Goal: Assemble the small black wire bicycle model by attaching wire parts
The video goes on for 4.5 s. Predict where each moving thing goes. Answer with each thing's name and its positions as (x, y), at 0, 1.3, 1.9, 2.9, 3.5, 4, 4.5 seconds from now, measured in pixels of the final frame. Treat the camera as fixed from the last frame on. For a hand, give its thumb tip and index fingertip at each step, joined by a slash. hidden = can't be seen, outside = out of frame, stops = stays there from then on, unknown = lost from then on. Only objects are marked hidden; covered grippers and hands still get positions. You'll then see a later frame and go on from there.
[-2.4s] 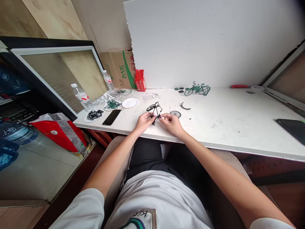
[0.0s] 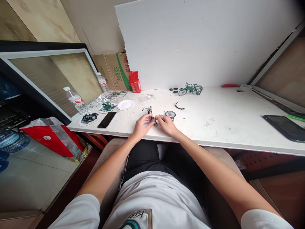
curved black fender piece: (180, 107) (178, 108) (179, 107) (162, 118) (159, 120) (159, 121) (157, 124)
left hand: (155, 123)/(153, 115) (153, 120)/(151, 114) (151, 120)/(150, 114) (149, 117)/(148, 114) stops
right hand: (156, 115)/(155, 122) (179, 111)/(179, 109) (179, 108)/(176, 108) (158, 119)/(155, 119) (158, 122)/(154, 122) (161, 122)/(155, 123) (158, 125)/(155, 127)

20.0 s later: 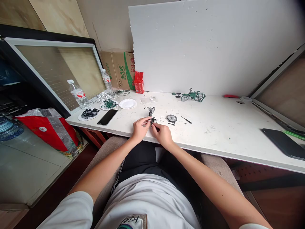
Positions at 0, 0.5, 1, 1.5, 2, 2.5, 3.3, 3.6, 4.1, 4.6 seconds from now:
right hand: (153, 125)/(151, 129) (154, 123)/(154, 131) (153, 123)/(153, 131) (153, 123)/(153, 131) (153, 123)/(153, 130) (153, 124)/(153, 131) (152, 124)/(152, 130) (152, 125)/(152, 131) (154, 126)/(151, 129) (153, 125)/(152, 121)

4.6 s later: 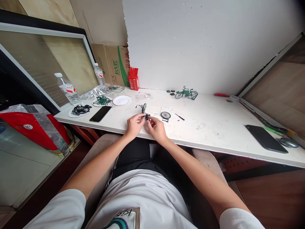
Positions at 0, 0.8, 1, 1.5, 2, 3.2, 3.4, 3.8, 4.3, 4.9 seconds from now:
right hand: (147, 121)/(147, 117) (145, 124)/(145, 119) (147, 123)/(145, 124) (149, 123)/(147, 116) (148, 124)/(146, 117) (148, 125)/(145, 117) (148, 125)/(144, 117) (148, 124)/(145, 117) (150, 122)/(146, 118) (180, 113)/(180, 112)

